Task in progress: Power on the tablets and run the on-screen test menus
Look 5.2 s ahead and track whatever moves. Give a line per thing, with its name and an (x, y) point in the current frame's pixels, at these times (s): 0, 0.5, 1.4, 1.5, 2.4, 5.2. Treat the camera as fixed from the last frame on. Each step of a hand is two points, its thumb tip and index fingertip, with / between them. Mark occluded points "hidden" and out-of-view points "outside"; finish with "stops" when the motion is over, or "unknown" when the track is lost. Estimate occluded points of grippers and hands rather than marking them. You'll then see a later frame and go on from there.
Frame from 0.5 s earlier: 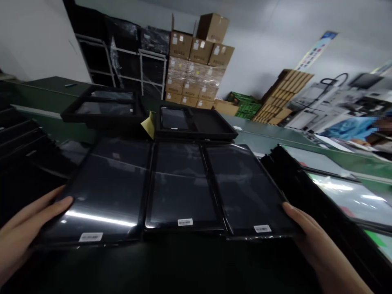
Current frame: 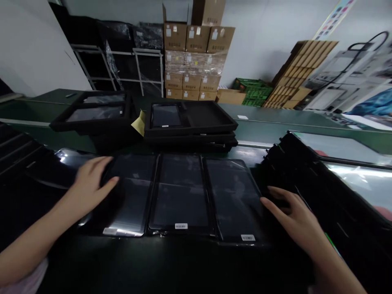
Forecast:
left hand: (118, 176)/(113, 161) (155, 159)/(155, 153) (159, 154)/(156, 150) (167, 152)/(164, 147) (202, 154)/(200, 155) unknown
right hand: (260, 197)/(265, 188) (243, 174)/(245, 167) (246, 169)/(244, 164) (246, 169)/(244, 164) (265, 168)/(261, 161) (199, 205)/(194, 196)

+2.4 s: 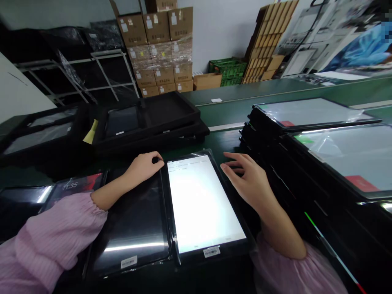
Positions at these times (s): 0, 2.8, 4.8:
right hand: (223, 163)/(222, 155) (139, 238)/(146, 221) (206, 263)/(211, 280)

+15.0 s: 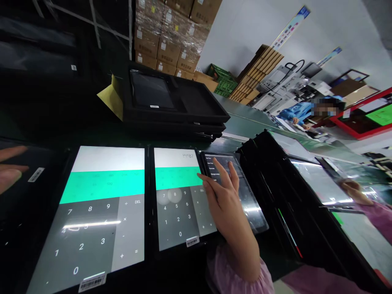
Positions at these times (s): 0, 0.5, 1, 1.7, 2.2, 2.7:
right hand: (206, 183)/(197, 175) (202, 183)/(194, 175) (154, 209)/(137, 201) (134, 198)/(123, 191) (103, 225)/(87, 219) (141, 190)/(130, 189)

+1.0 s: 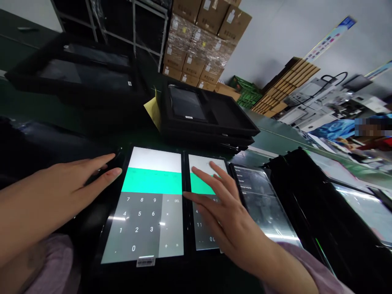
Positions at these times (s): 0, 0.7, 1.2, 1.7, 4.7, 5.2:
left hand: (114, 168)/(110, 156) (118, 175)/(109, 158) unknown
right hand: (202, 204)/(185, 196) (179, 193)/(167, 186) (158, 211)/(143, 203) (188, 186)/(175, 184) (290, 201)/(274, 189) (265, 196)/(249, 192)

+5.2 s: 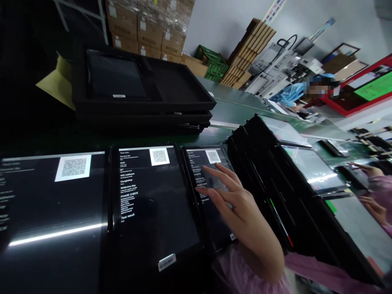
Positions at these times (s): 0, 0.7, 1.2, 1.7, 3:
right hand: (207, 189)/(193, 187) (124, 272)/(103, 247) (159, 244)/(147, 221) (162, 246)/(151, 223) (204, 163)/(195, 162)

